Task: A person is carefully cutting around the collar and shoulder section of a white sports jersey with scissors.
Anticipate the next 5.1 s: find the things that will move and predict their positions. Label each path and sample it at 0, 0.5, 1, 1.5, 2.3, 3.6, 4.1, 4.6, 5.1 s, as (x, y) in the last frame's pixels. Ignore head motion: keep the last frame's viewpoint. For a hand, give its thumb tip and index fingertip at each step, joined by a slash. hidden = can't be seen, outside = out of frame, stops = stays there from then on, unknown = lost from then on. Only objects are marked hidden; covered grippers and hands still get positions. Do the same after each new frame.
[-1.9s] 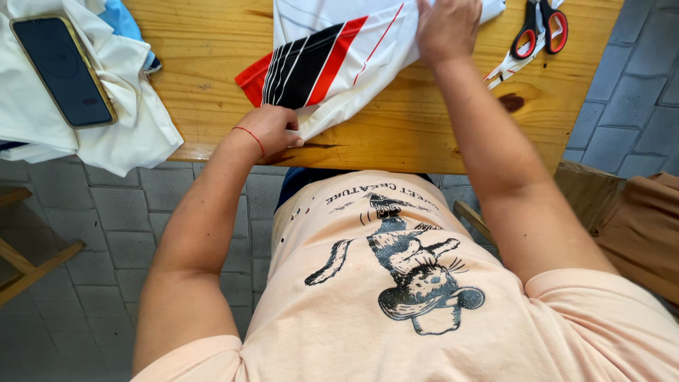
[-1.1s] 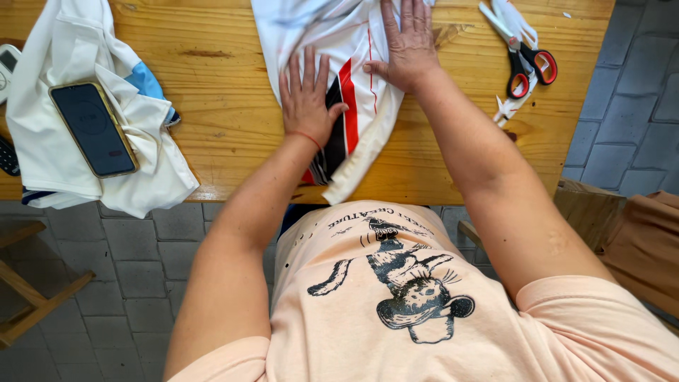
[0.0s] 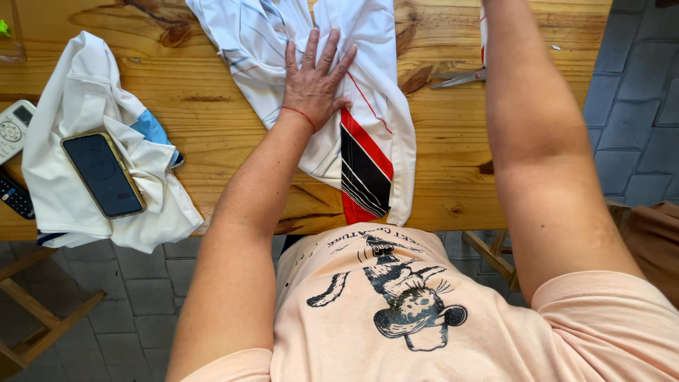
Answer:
white jersey with red and black stripes: (339, 101) (332, 90) (322, 99) (309, 99) (288, 82) (304, 102) (309, 103) (309, 113) (312, 129)
left hand: (351, 104)/(355, 46) (305, 62)/(281, 20) (288, 65)/(270, 31) (358, 87)/(346, 86) (326, 120)/(325, 101) (382, 204)/(369, 195) (384, 204)/(367, 191) (370, 174)/(362, 178) (364, 186)/(365, 183)

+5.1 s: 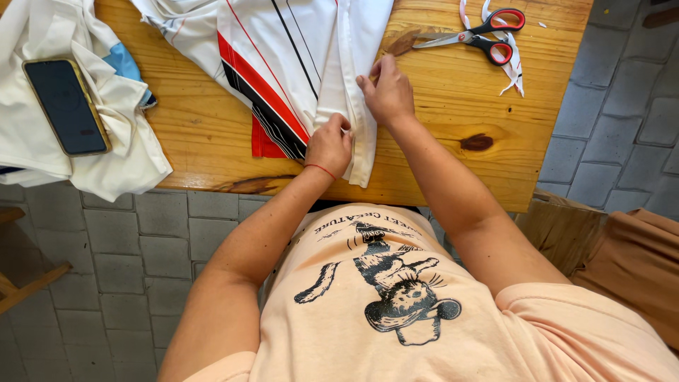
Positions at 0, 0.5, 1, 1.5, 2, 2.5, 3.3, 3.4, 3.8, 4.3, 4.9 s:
white jersey with red and black stripes: (295, 64) (302, 73) (303, 90) (304, 96) (299, 91) (295, 107) (294, 107) (294, 106) (291, 100) (302, 106) (299, 121)
red and black scissors: (476, 36) (476, 36) (476, 36) (476, 36) (471, 37) (471, 36) (516, 58) (505, 63) (375, 69) (391, 77) (364, 221)
left hand: (346, 133)/(346, 130) (287, 126)/(244, 107) (191, 97)/(180, 94) (357, 143)/(349, 145) (366, 152)/(351, 149) (333, 131)/(342, 135) (328, 155)/(320, 139) (330, 160)/(321, 145) (337, 173)/(333, 159) (365, 164)/(365, 156) (345, 176)/(340, 174)
right hand: (360, 81)/(377, 73) (370, 143)/(379, 128) (398, 138)/(404, 136) (386, 142)/(383, 135) (503, 47)/(494, 35) (503, 50)/(497, 35) (495, 70)/(527, 64) (482, 67)/(503, 62) (362, 90)/(380, 82) (376, 75)/(396, 67) (356, 250)/(358, 252)

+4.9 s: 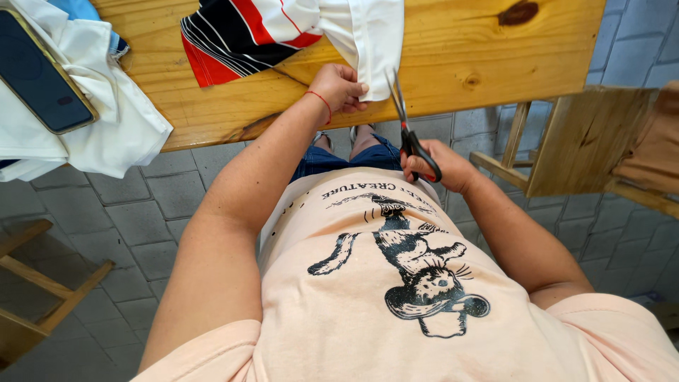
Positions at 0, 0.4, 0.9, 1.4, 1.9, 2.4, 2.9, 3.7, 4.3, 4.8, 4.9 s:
white jersey with red and black stripes: (302, 30) (300, 39) (296, 42) (296, 40) stops
red and black scissors: (406, 129) (393, 160) (379, 137) (380, 137) (382, 141) (383, 143) (382, 140) (380, 125) stops
right hand: (404, 162)/(404, 168) (393, 183)/(388, 193) (369, 159)/(373, 164) (369, 160)/(378, 165) (370, 163)/(384, 172) (371, 164)/(386, 175) (375, 163)/(379, 170) (377, 146)/(372, 161) (368, 145)/(373, 157) stops

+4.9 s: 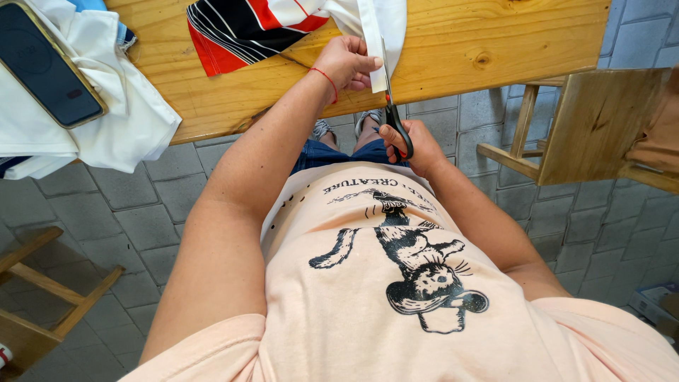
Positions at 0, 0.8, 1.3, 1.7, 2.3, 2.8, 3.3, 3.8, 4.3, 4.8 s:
red and black scissors: (390, 106) (392, 97) (391, 91) (390, 93) (390, 95) (391, 96) (390, 84) stops
left hand: (383, 61)/(370, 58) (382, 53)/(364, 51) (383, 54)/(366, 52) (382, 53)/(368, 51) (381, 55)/(367, 51) (379, 31)/(363, 31) (382, 39)/(366, 39) stops
right hand: (379, 127)/(386, 142) (384, 120)/(386, 136) (382, 113)/(387, 129) (379, 114)/(384, 130) (377, 117)/(388, 132) (376, 119)/(391, 135) (380, 107)/(384, 122) (376, 102)/(383, 117) (376, 102)/(388, 121) (374, 103)/(389, 121)

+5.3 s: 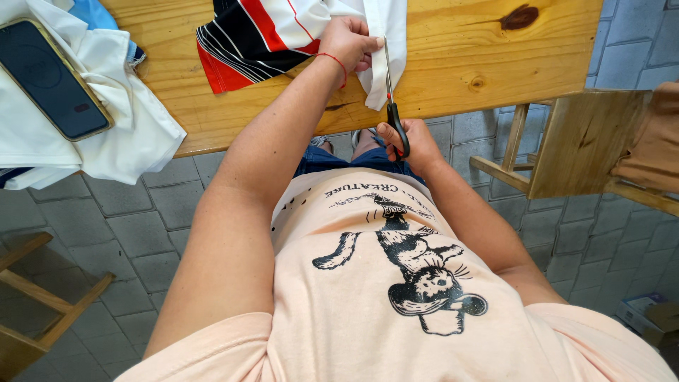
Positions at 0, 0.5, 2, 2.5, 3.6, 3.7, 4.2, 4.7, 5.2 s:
white jersey with red and black stripes: (308, 30) (306, 32) (308, 26) (307, 22) (307, 9) stops
red and black scissors: (392, 103) (393, 92) (392, 86) (395, 85) (409, 71) stops
left hand: (385, 42)/(369, 43) (385, 45)/(367, 45) (387, 45)/(370, 43) (385, 20)/(373, 21) (395, 19)/(376, 17) (392, 18)/(374, 17) (389, 14)/(367, 15) (384, 7)/(369, 9) (388, 5)/(376, 7)
right hand: (376, 124)/(390, 141) (381, 114)/(386, 127) (378, 106)/(391, 124) (380, 106)/(397, 126) (399, 94)/(403, 111) (398, 92)/(401, 112) (391, 93)/(403, 105) stops

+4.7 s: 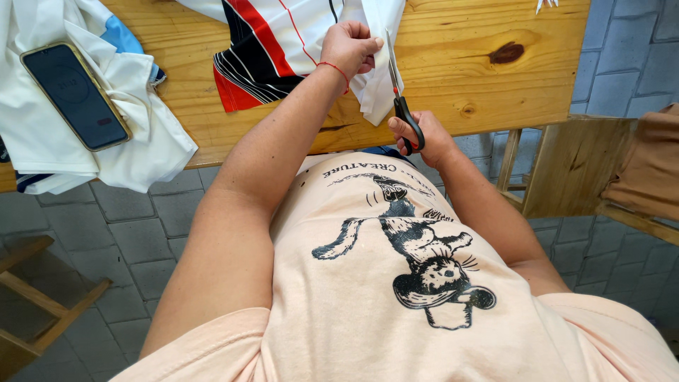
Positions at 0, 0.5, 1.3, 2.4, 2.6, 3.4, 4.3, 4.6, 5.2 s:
red and black scissors: (399, 98) (401, 98) (403, 96) (399, 80) (399, 81) (400, 84) (402, 87) (401, 83) (403, 68)
left hand: (383, 42)/(370, 44) (386, 40)/(376, 42) (387, 41)/(379, 40) (387, 42)/(381, 15) (388, 42)/(383, 15) (390, 44)/(384, 15) (386, 24)/outside (388, 23)/outside (389, 25)/outside
right hand: (386, 120)/(401, 131) (388, 119)/(401, 132) (389, 117)/(405, 134) (388, 103)/(394, 117) (387, 103)/(396, 117) (387, 105)/(399, 120) (388, 108)/(400, 122) (393, 106)/(396, 120) (398, 91)/(398, 109)

